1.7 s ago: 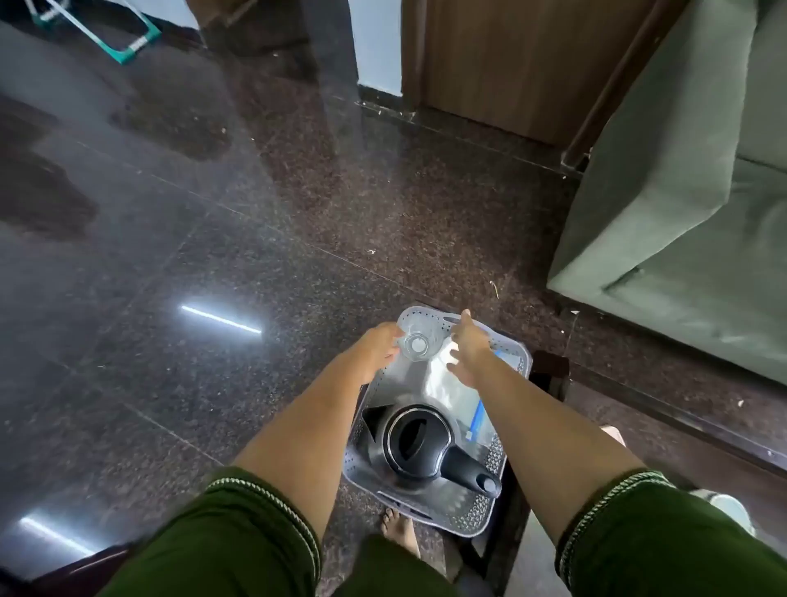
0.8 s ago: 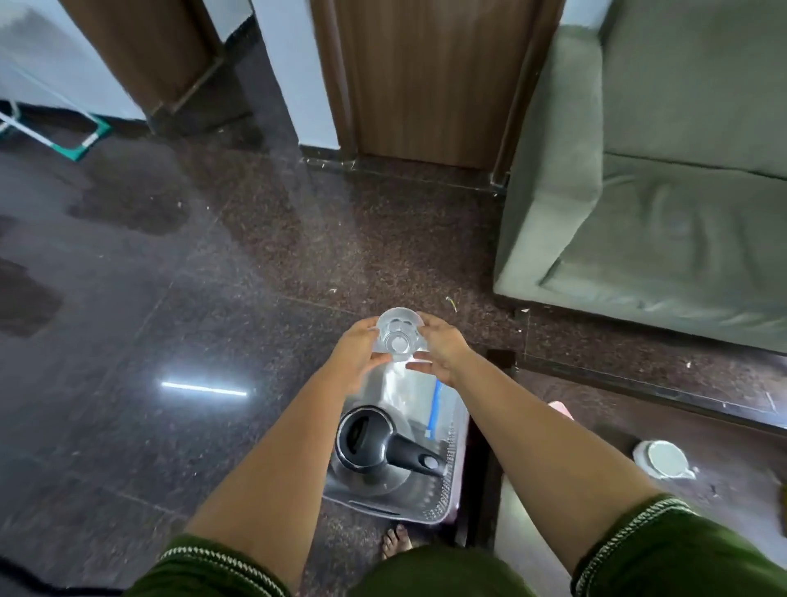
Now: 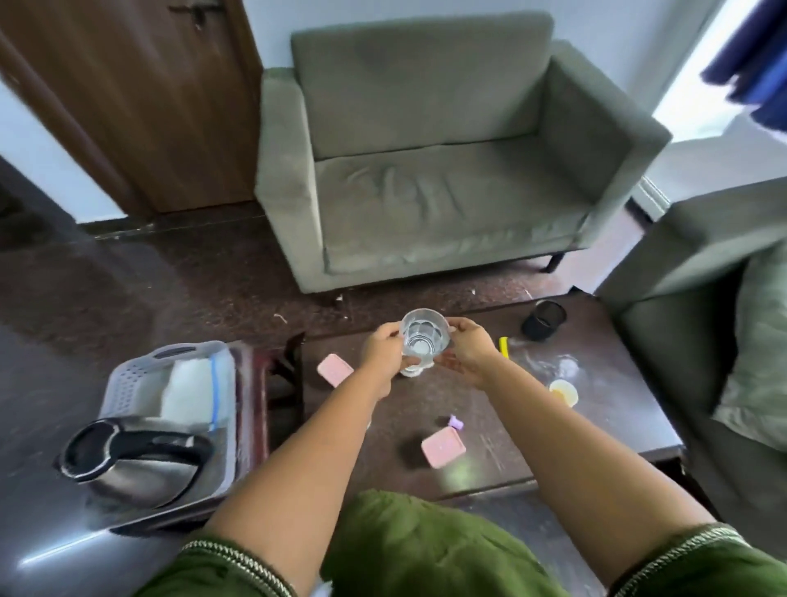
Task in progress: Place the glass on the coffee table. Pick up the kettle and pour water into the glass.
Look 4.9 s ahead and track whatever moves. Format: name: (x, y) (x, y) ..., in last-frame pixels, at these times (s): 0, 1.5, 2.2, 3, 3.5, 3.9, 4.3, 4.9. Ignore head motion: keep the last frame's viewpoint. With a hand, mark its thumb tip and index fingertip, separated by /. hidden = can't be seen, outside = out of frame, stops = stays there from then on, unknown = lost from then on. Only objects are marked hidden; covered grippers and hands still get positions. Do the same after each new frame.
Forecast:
clear drinking glass: (424, 335) (474, 376) stops
steel kettle with black handle: (135, 463) (135, 463) (135, 463) (135, 463) (135, 463) (153, 452) (145, 455) (199, 401)
left hand: (401, 339)/(411, 327) (472, 383)/(474, 376) (454, 375)/(445, 354) (264, 395)/(236, 377) (99, 495)/(38, 512) (114, 476)/(79, 473) (126, 472)/(74, 479) (175, 415)/(135, 393)
right hand: (440, 338)/(438, 326) (485, 386)/(486, 369) (497, 382)/(503, 355) (284, 377)/(301, 353) (164, 419)/(175, 415) (160, 465)/(162, 436) (142, 454)/(142, 446) (162, 405)/(195, 418)

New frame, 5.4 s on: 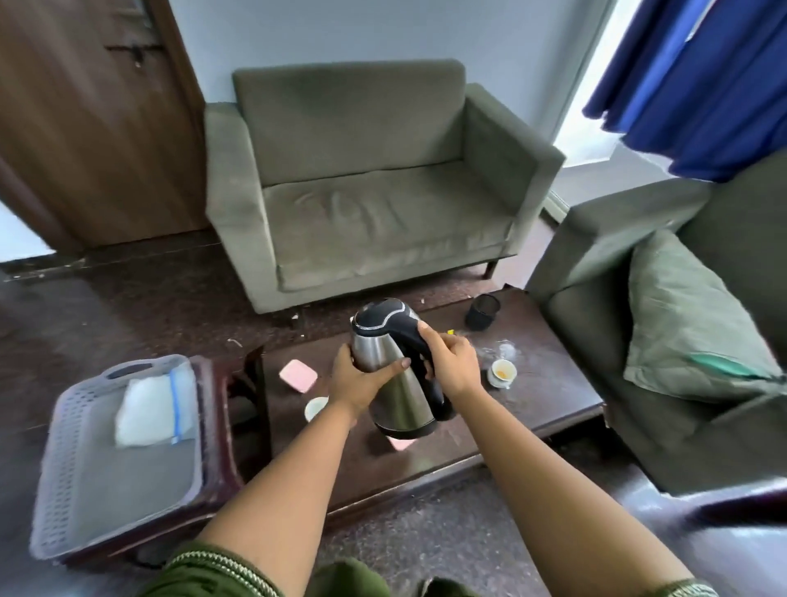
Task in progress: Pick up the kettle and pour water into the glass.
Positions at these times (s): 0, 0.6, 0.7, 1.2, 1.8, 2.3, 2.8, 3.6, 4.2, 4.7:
steel kettle with black handle: (398, 369) (473, 384) (471, 384) (478, 389) (473, 381) (474, 376) (480, 374) (485, 373) (483, 381) (481, 383)
left hand: (409, 362)/(371, 346) (465, 387)/(443, 367) (466, 387)/(439, 366) (470, 379)/(449, 370) (464, 374)/(440, 365) (464, 370)/(440, 363) (469, 370)/(443, 359) (475, 372)/(448, 359) (471, 380)/(449, 369) (464, 384)/(445, 370)
right hand: (421, 323)/(424, 368) (482, 334)/(491, 360) (477, 334)/(484, 358) (471, 334)/(478, 354) (456, 322)/(470, 349) (451, 316)/(467, 341) (455, 312)/(470, 334) (460, 310)/(475, 333) (460, 321)/(476, 346) (457, 323)/(473, 348)

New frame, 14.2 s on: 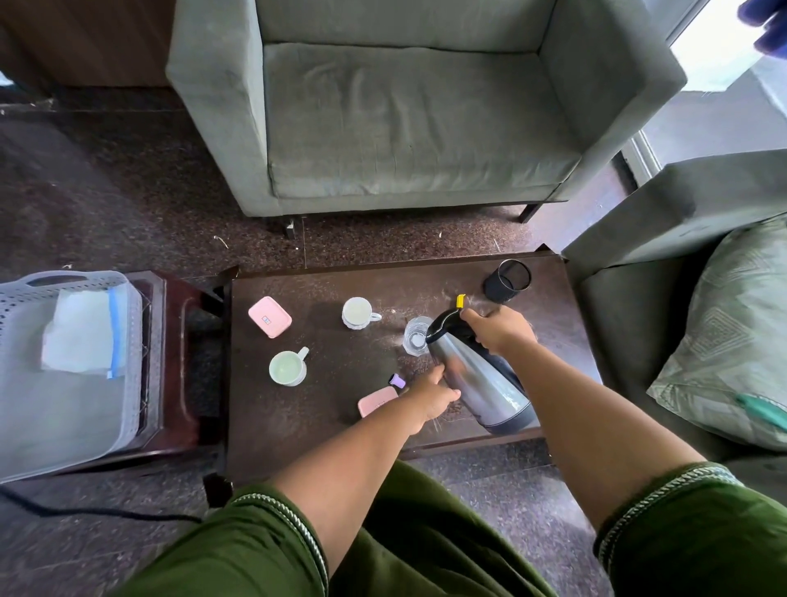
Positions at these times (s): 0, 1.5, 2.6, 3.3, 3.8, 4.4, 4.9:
steel kettle with black handle: (480, 373) (485, 363) (481, 362) (484, 365) (489, 373) (438, 365) (247, 390)
left hand: (460, 389)/(442, 360) (474, 392)/(448, 364) (474, 393)/(447, 365) (476, 393)/(448, 364) (481, 403)/(463, 374) (427, 351)/(409, 362) (167, 405)/(175, 396)
right hand: (460, 311)/(476, 337) (468, 317)/(483, 346) (465, 317)/(480, 345) (481, 322)/(489, 351) (510, 338)/(512, 370) (479, 343)/(487, 387) (202, 440)/(262, 425)

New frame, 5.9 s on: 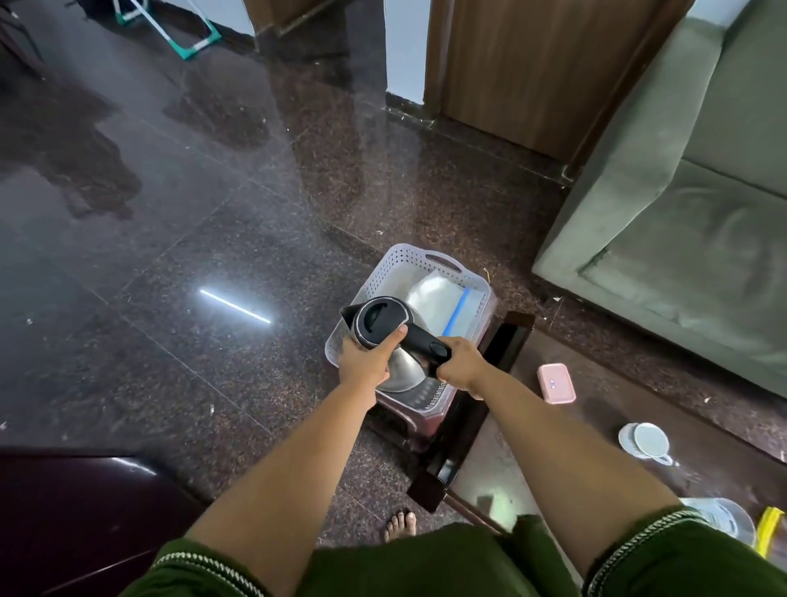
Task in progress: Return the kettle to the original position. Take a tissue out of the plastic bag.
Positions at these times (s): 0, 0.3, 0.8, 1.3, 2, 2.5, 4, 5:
left hand: (404, 323)/(368, 326) (403, 334)/(377, 337) (406, 336)/(370, 332) (408, 338)/(350, 316) (469, 382)/(422, 329) (637, 537)/(599, 455) (497, 333)/(479, 301) (425, 282)/(427, 268)
right hand: (428, 369)/(420, 357) (438, 378)/(425, 364) (444, 373)/(436, 361) (439, 370)/(447, 350) (485, 385)/(502, 359) (667, 544)/(686, 520) (524, 357)/(531, 348) (460, 320)/(452, 319)

